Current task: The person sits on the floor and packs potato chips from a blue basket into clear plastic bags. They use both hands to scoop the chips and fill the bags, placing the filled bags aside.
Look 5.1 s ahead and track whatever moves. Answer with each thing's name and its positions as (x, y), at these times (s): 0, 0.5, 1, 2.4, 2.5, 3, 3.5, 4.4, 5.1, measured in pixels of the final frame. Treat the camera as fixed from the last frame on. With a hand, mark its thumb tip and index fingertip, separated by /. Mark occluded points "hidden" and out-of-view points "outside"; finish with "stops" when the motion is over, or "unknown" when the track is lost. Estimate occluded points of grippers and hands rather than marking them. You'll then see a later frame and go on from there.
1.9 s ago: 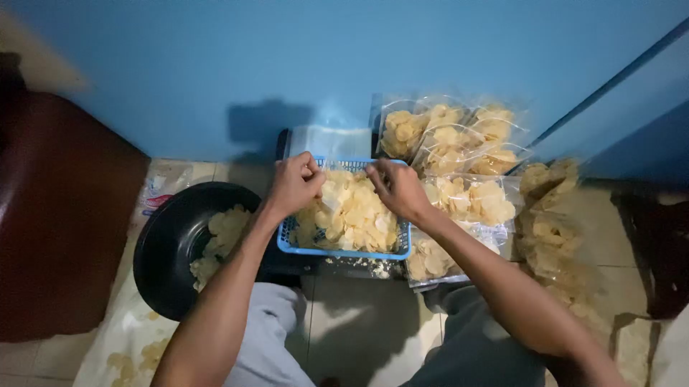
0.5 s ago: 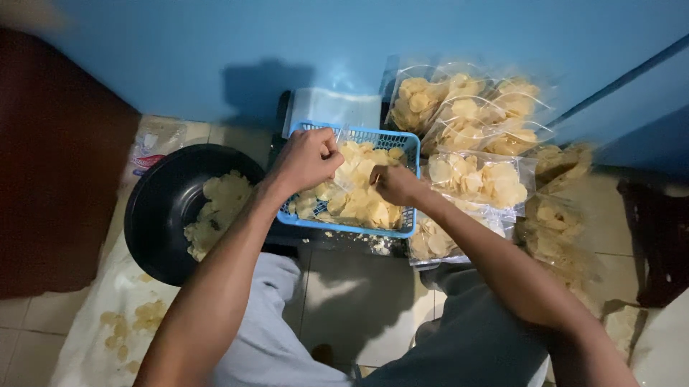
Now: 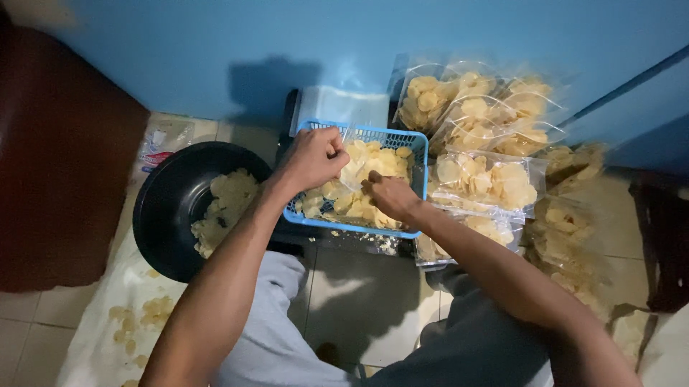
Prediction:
handful of potato chips: (369, 183) (367, 151) hidden hidden hidden hidden hidden hidden hidden
right hand: (369, 204)/(368, 193) (377, 152)/(378, 139) (375, 155)/(376, 133) (399, 187)/(400, 184) (397, 187)/(400, 186) (388, 198)/(384, 189) (396, 175)/(404, 173) (382, 208)/(379, 202) (396, 210)/(393, 198)

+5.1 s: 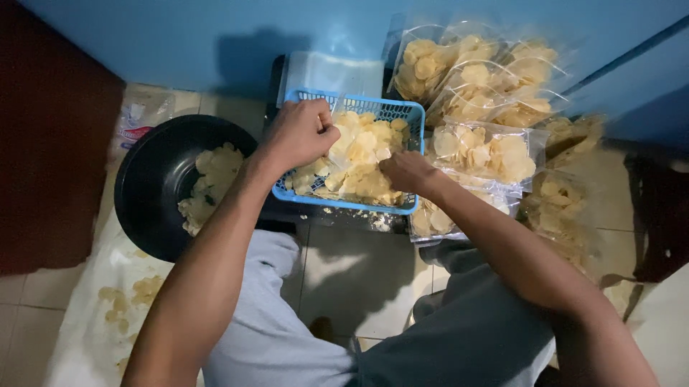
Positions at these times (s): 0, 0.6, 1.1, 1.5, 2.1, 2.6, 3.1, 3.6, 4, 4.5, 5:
handful of potato chips: (384, 159) (380, 110) hidden hidden hidden hidden hidden hidden hidden hidden hidden
handful of potato chips: hidden hidden hidden hidden hidden hidden hidden hidden hidden (376, 139) (363, 131)
left hand: (332, 127)/(324, 132) (341, 131)/(336, 137) (344, 133)/(335, 135) (340, 133)/(333, 139) (333, 129)/(327, 136) (333, 131)/(326, 139) (332, 132)/(323, 137) (336, 134)/(328, 138) (330, 132)/(323, 136) (331, 129)/(323, 135) (337, 130)/(327, 135)
right hand: (391, 187)/(388, 174) (381, 106)/(384, 101) (360, 119)/(356, 138) (379, 154)/(372, 134) (370, 157)/(378, 153) (389, 158)/(398, 151) (375, 179)/(379, 168) (365, 169)/(362, 154) (367, 168)/(363, 155) (371, 141)/(372, 142) (366, 130)/(366, 124)

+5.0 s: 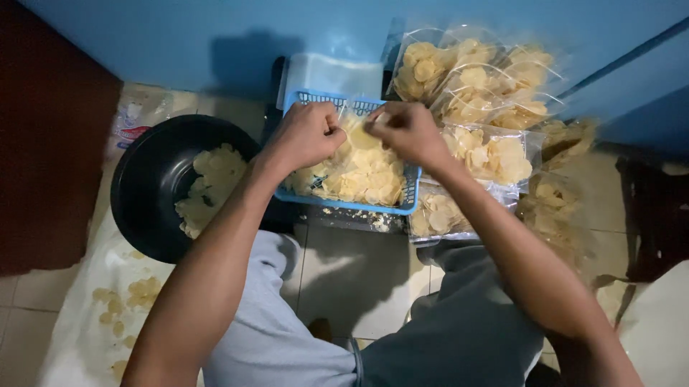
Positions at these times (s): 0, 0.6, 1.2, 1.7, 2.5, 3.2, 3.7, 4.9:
right hand: (368, 130)/(368, 124) (376, 101)/(377, 97) (390, 174)/(396, 179) (383, 180)/(380, 171) (382, 162)/(382, 154) (381, 177)/(380, 168) (380, 154)/(378, 155) (369, 103)/(361, 102)

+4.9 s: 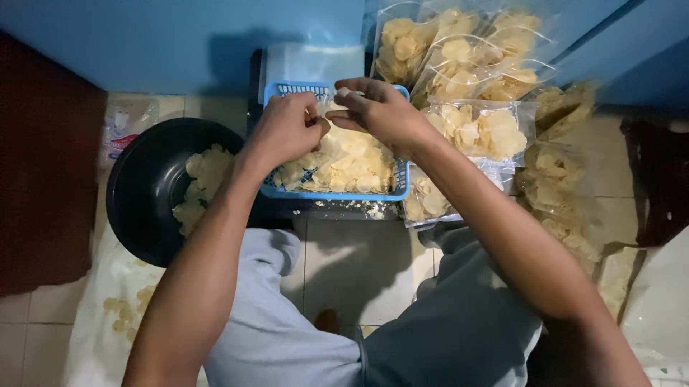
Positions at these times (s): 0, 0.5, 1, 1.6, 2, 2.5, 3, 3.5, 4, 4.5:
clear plastic bag with chips: (335, 140) (313, 132) (304, 130) (313, 130) (315, 131) (315, 132) (319, 138) (321, 138) (304, 134) (309, 138)
handful of potato chips: hidden hidden hidden hidden hidden (363, 155) (330, 110) (331, 111) hidden hidden
left hand: (322, 123)/(316, 126) (294, 95)/(284, 108) (288, 95)/(279, 104) (297, 100)/(289, 108) (304, 102)/(294, 111) (299, 105)/(291, 115) (318, 115)/(314, 123) (315, 117)/(308, 123) (285, 88)/(273, 106) (292, 106)/(288, 117)
right hand: (341, 89)/(335, 89) (371, 119)/(385, 133) (337, 166)/(325, 147) (364, 139)/(383, 144) (374, 147)/(376, 151) (360, 161)/(357, 156) (334, 106)/(342, 102) (341, 88)/(327, 86) (374, 168)/(371, 143) (356, 173)/(347, 147)

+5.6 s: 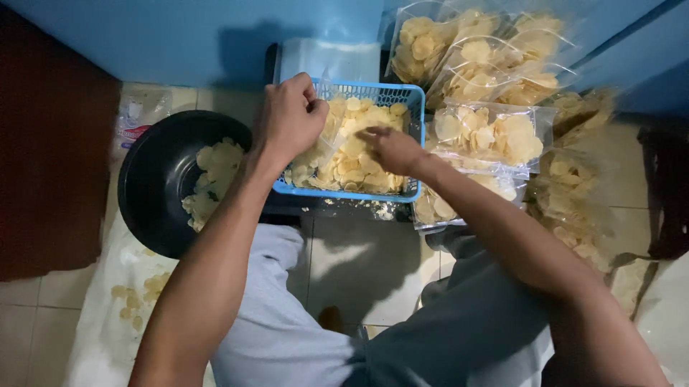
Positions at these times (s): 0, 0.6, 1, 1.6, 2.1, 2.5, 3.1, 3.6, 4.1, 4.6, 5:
handful of potato chips: hidden hidden hidden (366, 148) (343, 105) (351, 108) hidden hidden hidden hidden hidden
left hand: (318, 101)/(307, 109) (311, 100)/(300, 107) (314, 101)/(305, 109) (313, 105)/(304, 111) (326, 109)/(320, 116) (322, 108)/(319, 116) (326, 112)/(322, 121) (323, 110)/(319, 118) (318, 111)/(316, 119) (316, 108)/(311, 116) (316, 108)/(311, 118)
right hand: (366, 152)/(354, 133) (378, 131)/(386, 128) (388, 138)/(375, 137) (367, 154)/(364, 146) (349, 99)/(355, 97) (362, 81)/(355, 75) (373, 172)/(372, 162) (397, 147)/(399, 144) (373, 156)/(369, 143) (381, 141)/(377, 134) (368, 161)/(364, 150)

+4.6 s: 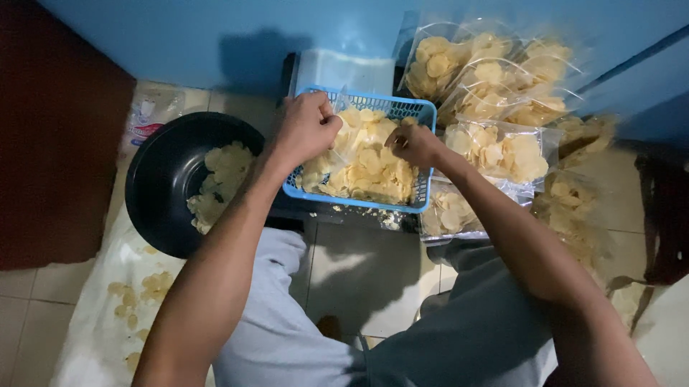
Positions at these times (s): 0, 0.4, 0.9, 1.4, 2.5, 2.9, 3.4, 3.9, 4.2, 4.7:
handful of potato chips: hidden hidden hidden hidden hidden hidden (391, 138) (399, 97) (361, 110) (368, 118)
left hand: (333, 115)/(328, 123) (334, 116)/(328, 124) (334, 117)/(328, 125) (346, 122)/(339, 128) (333, 113)/(329, 120) (338, 118)/(334, 125) (332, 112)/(330, 122) (340, 118)/(333, 124) (343, 121)/(336, 132) (328, 119)/(320, 127)
right hand: (391, 151)/(387, 144) (377, 171)/(373, 160) (375, 136)/(374, 126) (381, 110)/(376, 107) (408, 95)/(397, 95) (373, 174)/(360, 154) (383, 149)/(391, 138) (408, 104)/(415, 108) (372, 115)/(375, 112) (371, 90)/(364, 91)

